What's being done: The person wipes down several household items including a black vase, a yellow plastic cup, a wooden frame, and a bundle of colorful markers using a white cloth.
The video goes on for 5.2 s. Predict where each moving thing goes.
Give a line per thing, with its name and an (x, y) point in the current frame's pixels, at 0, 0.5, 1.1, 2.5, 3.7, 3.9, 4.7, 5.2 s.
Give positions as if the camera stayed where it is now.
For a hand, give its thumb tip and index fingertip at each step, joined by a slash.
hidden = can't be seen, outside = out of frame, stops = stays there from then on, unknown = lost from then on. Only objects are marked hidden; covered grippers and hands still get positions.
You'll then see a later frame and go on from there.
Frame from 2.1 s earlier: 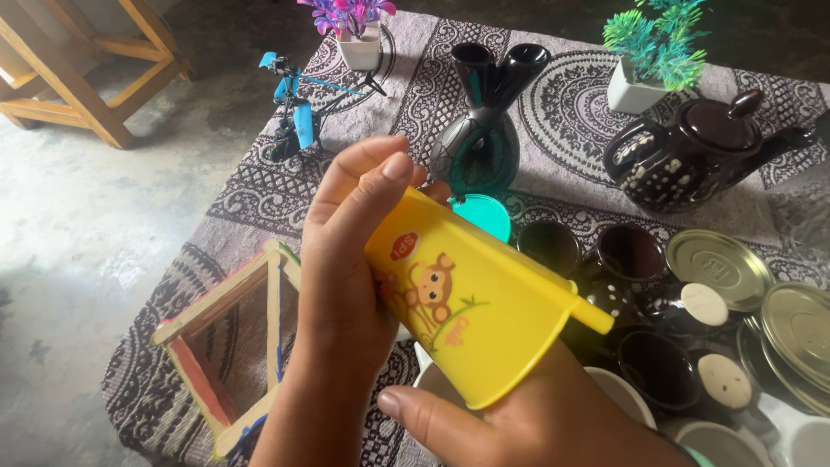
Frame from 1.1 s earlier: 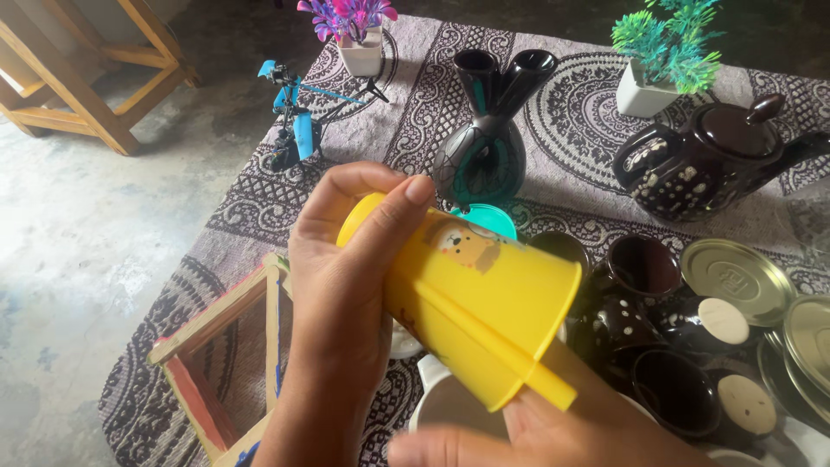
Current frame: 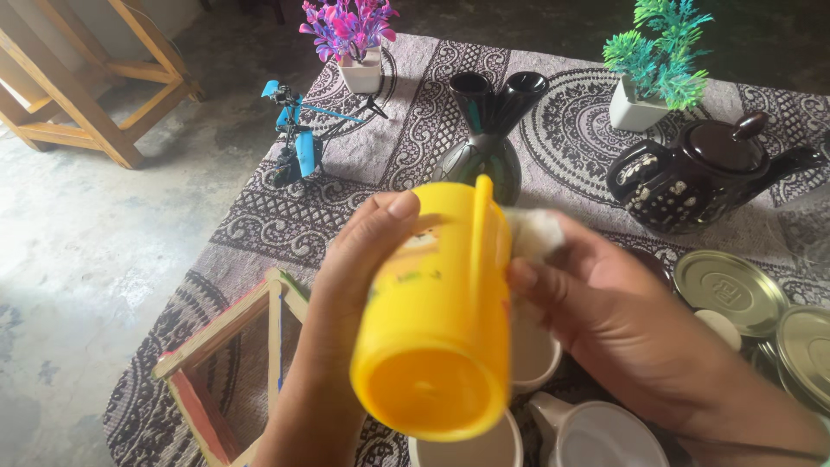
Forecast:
yellow plastic cup with straw: (438, 309) (459, 304) (455, 274) (441, 299) (456, 263) (453, 267) (417, 262) (446, 289)
white cloth: (534, 236) (539, 231) (530, 218) (510, 223) (506, 221) (514, 214) (460, 240) (516, 228)
left hand: (390, 218)/(422, 229) (407, 197)/(432, 215) (397, 187)/(400, 210) (322, 190)/(407, 198) (382, 195)/(415, 204) (352, 195)/(381, 196) (324, 186)/(343, 182) (335, 220)/(355, 192)
right hand: (525, 259)/(482, 228) (558, 225)/(526, 215) (541, 235)/(484, 229) (435, 342)/(434, 241) (449, 339)/(457, 214) (457, 325)/(450, 237) (437, 355)/(447, 202) (439, 386)/(441, 262)

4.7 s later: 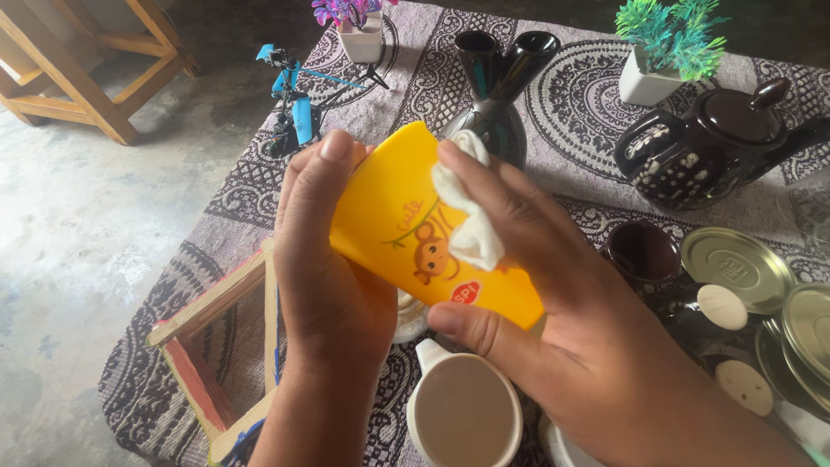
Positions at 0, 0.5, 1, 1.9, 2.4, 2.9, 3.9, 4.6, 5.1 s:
yellow plastic cup with straw: (421, 231) (450, 261) (486, 214) (523, 179) (433, 133) (508, 227) (446, 182) (405, 214) (429, 196)
white cloth: (467, 208) (525, 197) (579, 164) (548, 219) (538, 239) (583, 168) hidden (493, 269) (571, 183)
left hand: (325, 151)/(345, 149) (337, 188)/(357, 159) (343, 131)/(419, 118) (592, 331)/(558, 184) (518, 237)/(464, 117) (502, 284)/(497, 125) (482, 238)/(423, 87) (342, 117)/(362, 153) (302, 110)/(357, 105)
right hand: (441, 326)/(453, 167) (443, 357)/(446, 234) (474, 322)/(469, 225) (522, 291)/(495, 261) (515, 269)/(496, 281) (569, 201)/(576, 153) (503, 292)/(490, 233) (458, 318)/(413, 288) (547, 217)/(506, 235)

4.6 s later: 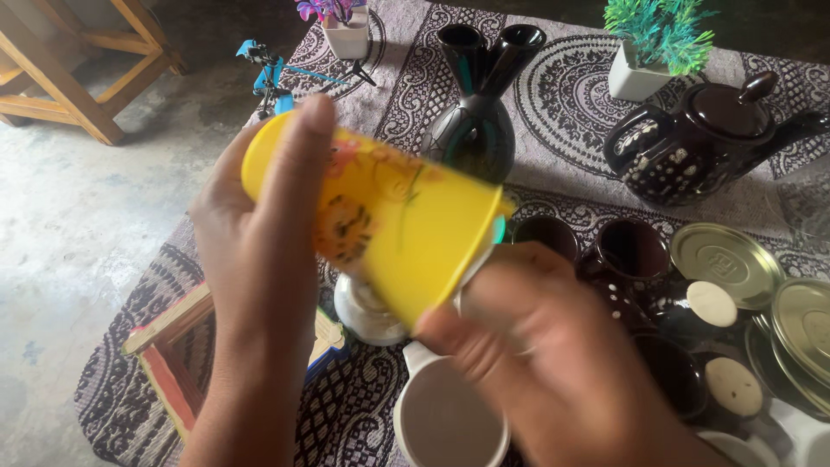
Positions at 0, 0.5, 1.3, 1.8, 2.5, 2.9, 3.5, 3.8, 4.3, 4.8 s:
yellow plastic cup with straw: (383, 214) (408, 194) (422, 205) (432, 171) (472, 159) (442, 155) (490, 174) (450, 175) (438, 184) (298, 213)
white cloth: (475, 270) (556, 179) (554, 199) (568, 179) hidden hidden hidden (596, 149) (576, 158) (419, 104)
left hand: (312, 112)/(340, 150) (268, 105)/(331, 100) (302, 113)/(353, 102) (332, 112)/(352, 100) (393, 152)/(381, 99) (340, 120)/(378, 99) (501, 225)/(425, 129) (393, 138)/(401, 140) (483, 276)/(414, 120) (373, 313)/(264, 150)
right hand: (436, 323)/(394, 290) (531, 215)/(490, 233) (508, 237)/(468, 209) (546, 222)/(479, 199) (551, 196)/(484, 188) (517, 228)/(447, 200) (624, 141)/(537, 151) (578, 193)/(509, 164) (520, 229)/(493, 192) (393, 167)/(392, 90)

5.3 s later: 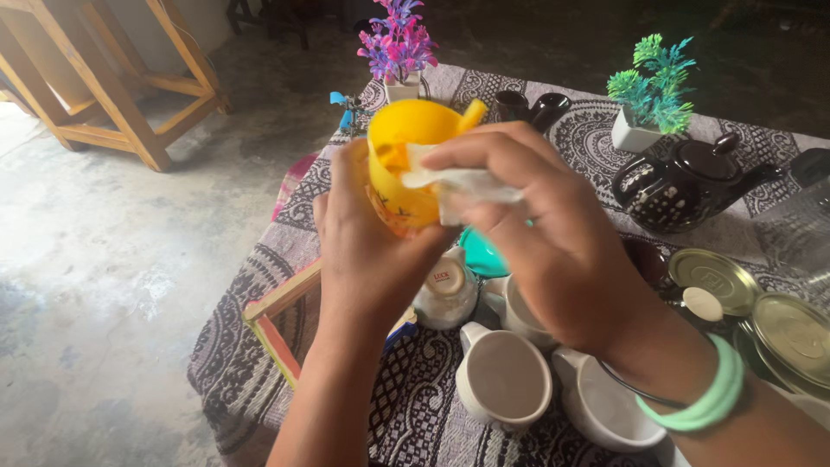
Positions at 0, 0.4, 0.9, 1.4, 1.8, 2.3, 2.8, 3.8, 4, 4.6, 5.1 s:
yellow plastic cup with straw: (407, 162) (406, 154) (406, 167) (409, 176) (406, 187) stops
white cloth: (460, 189) (427, 201) (426, 205) (455, 191) (470, 208) (425, 244) (448, 230) (257, 288) (278, 309) (264, 318) (221, 233)
wooden craft-stick frame: (305, 327) (305, 327) (305, 327) (305, 327) (305, 327) (333, 300) (310, 270) (325, 234) (300, 245) (262, 227) (306, 199)
left hand: (459, 222)/(376, 144) (447, 201)/(372, 150) (426, 222)/(362, 139) (430, 217)/(361, 145) (413, 244)/(351, 183) (417, 318)/(363, 287) (332, 296)/(316, 268) (227, 244)/(276, 234) (203, 233)/(252, 221) (147, 218)/(210, 220) (207, 218)/(269, 195)
right hand: (476, 212)/(431, 174) (436, 198)/(414, 178) (449, 213)/(408, 186) (469, 208)/(430, 160) (484, 228)/(437, 176) (443, 266)/(397, 223) (460, 247)/(411, 211) (335, 329)/(249, 285) (356, 306)/(287, 300) (299, 332)/(256, 311) (252, 265)/(223, 215)

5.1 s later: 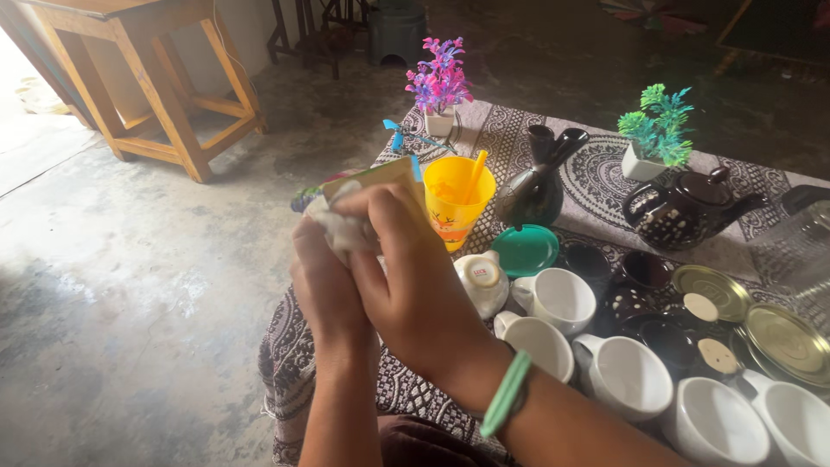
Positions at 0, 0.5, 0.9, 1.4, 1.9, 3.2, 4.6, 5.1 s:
white cloth: (342, 223) (370, 259) (322, 205) (377, 203) (411, 185) (452, 187) (443, 228) (447, 220)
wooden craft-stick frame: (370, 208) (333, 231) (343, 239) (355, 248) (374, 252) (384, 245) (372, 231) (381, 232)
left hand: (304, 217)/(347, 202) (279, 214)/(315, 210) (309, 222)/(341, 202) (303, 213)/(352, 206) (312, 213)/(363, 236) (297, 200)/(345, 193) (323, 196)/(343, 222) (344, 183)/(364, 199)
right hand: (359, 248)/(347, 210) (385, 268)/(377, 251) (335, 224)/(329, 199) (394, 202)/(373, 181) (415, 176)/(403, 164) (471, 183)/(454, 167) (468, 235)/(448, 222) (479, 233)/(459, 220)

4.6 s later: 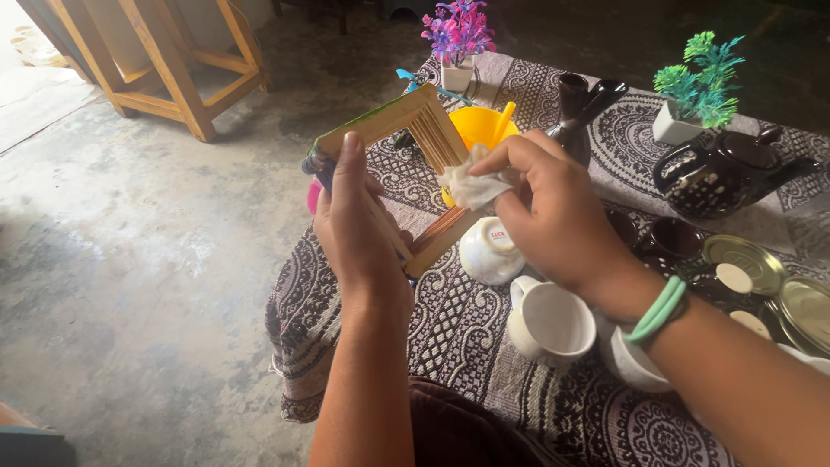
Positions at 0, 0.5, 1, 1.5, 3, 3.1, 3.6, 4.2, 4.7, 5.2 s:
white cloth: (472, 183) (476, 176) (457, 250) (433, 250) (401, 179) (387, 157) (426, 245) (388, 202) (489, 88) (565, 68)
wooden craft-stick frame: (399, 179) (410, 178) (393, 156) (400, 150) (412, 164) (409, 167) (396, 180) (402, 173) (426, 195) (450, 170)
left hand: (347, 141)/(367, 171) (370, 126)/(389, 147) (307, 137)/(355, 175) (326, 142)/(361, 157) (332, 144)/(385, 133) (330, 144)/(393, 124) (333, 147)/(365, 162) (319, 155)/(363, 163) (370, 138)/(373, 156) (353, 139)/(393, 160)
right hand: (499, 192)/(479, 176) (510, 190)/(489, 175) (469, 257)/(467, 232) (443, 274)/(428, 237) (399, 186)/(388, 176) (403, 168)/(377, 151) (441, 264)/(414, 243) (426, 247)/(382, 189) (484, 132)/(487, 96) (574, 68)/(558, 56)

